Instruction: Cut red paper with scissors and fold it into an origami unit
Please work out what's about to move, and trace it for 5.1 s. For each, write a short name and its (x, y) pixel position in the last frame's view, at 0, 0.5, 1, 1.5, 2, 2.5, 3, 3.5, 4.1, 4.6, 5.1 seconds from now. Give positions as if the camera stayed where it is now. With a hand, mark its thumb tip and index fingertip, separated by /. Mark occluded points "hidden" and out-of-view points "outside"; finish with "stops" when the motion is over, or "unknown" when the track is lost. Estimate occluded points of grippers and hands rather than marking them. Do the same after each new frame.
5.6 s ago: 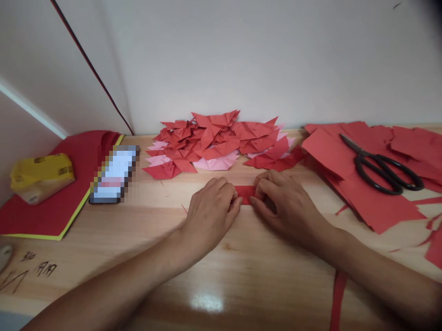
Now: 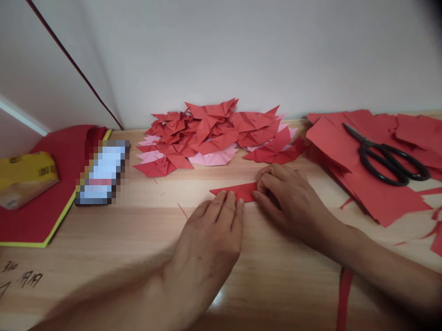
folded red paper piece: (244, 192) (245, 192) (245, 190) (243, 193) (245, 193) (244, 192) (245, 194) (244, 192) (238, 194) (235, 189) (236, 183)
left hand: (229, 221)/(241, 202) (232, 224)/(241, 206) (228, 222)/(241, 204) (225, 216)/(227, 202) (237, 229)/(247, 211) (240, 230)/(245, 213) (234, 230)/(242, 213) (236, 231)/(242, 213) (235, 230)/(241, 219) (232, 225)/(241, 209) (232, 223)/(239, 205)
right hand: (257, 190)/(263, 196) (268, 193)/(263, 194) (266, 223)/(243, 209) (273, 221)/(253, 208) (278, 218)/(263, 208) (265, 231)/(243, 210) (267, 230)/(256, 211) (261, 238)/(240, 213) (253, 232)/(243, 214) (251, 218)/(241, 202) (244, 220)/(233, 193)

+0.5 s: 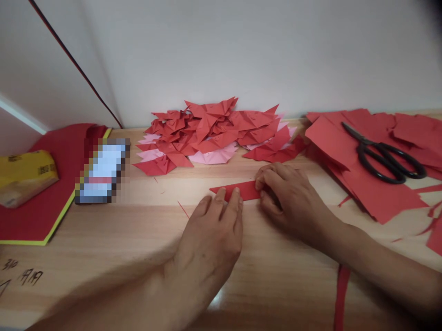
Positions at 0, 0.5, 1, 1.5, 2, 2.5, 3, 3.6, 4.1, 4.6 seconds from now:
folded red paper piece: (244, 190) (244, 188) (242, 191) (244, 191) (243, 190) (244, 192) (244, 190) (237, 192) (235, 188) (236, 182)
left hand: (232, 222)/(241, 204) (228, 219)/(240, 202) (224, 214)/(226, 200) (237, 226)/(247, 209) (239, 228)/(244, 211) (234, 228)/(241, 211) (235, 228)/(241, 211) (235, 227)/(240, 216) (232, 223)/(240, 207) (231, 220)/(238, 203)
right hand: (267, 191)/(262, 193) (265, 221)/(242, 207) (272, 218)/(252, 206) (277, 215)/(262, 206) (265, 229)/(243, 208) (266, 228)/(255, 209) (260, 235)/(240, 211) (252, 229)/(242, 212) (251, 216)/(241, 200) (243, 218)/(232, 191)

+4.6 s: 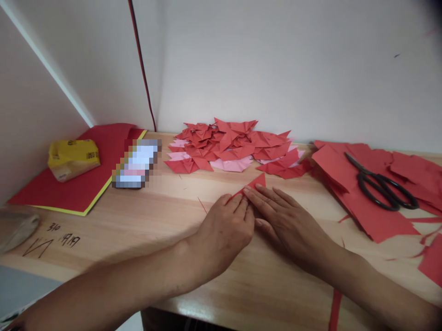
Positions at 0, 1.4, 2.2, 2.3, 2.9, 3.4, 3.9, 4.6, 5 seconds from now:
folded red paper piece: (251, 187) (246, 202) (260, 209) (260, 210) (255, 201) (258, 200) (257, 202) stops
left hand: (245, 218)/(251, 206) (243, 206)/(249, 180) (247, 207)/(249, 208) (246, 208)/(250, 207) (247, 206)/(245, 206) (250, 210)/(245, 207) (249, 212)/(247, 206) (250, 212)/(245, 207) (249, 210)/(249, 203)
right hand: (254, 218)/(247, 195) (262, 219)/(250, 205) (270, 203)/(261, 189) (269, 208)/(258, 194) (264, 224)/(259, 218) (267, 206)/(271, 202) (264, 207)/(265, 199) (263, 209)/(269, 206) (263, 210)/(269, 209)

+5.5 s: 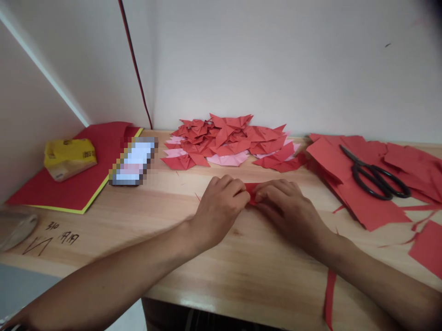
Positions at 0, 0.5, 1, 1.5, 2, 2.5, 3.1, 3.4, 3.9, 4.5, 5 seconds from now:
left hand: (243, 199)/(244, 204) (248, 206)/(248, 209) (247, 206)/(248, 210) (246, 205)/(247, 209) (247, 205)/(247, 209) (245, 204)/(245, 208) (245, 207)/(250, 209) (247, 216)/(249, 218) (244, 216)/(246, 219) stops

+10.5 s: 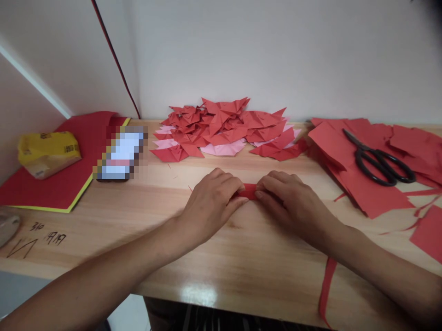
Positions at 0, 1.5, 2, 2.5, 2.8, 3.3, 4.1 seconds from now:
left hand: (246, 199)/(238, 198) (238, 195)/(230, 200) (234, 197)/(242, 191) (232, 203)/(238, 199) (234, 204)/(239, 197) (236, 204)/(244, 193) (241, 207)/(246, 195)
right hand: (260, 191)/(263, 200) (253, 188)/(263, 195) (253, 187)/(262, 193) (255, 187)/(264, 194) (256, 186)/(263, 193) (265, 186)/(260, 189) (265, 204)/(250, 195)

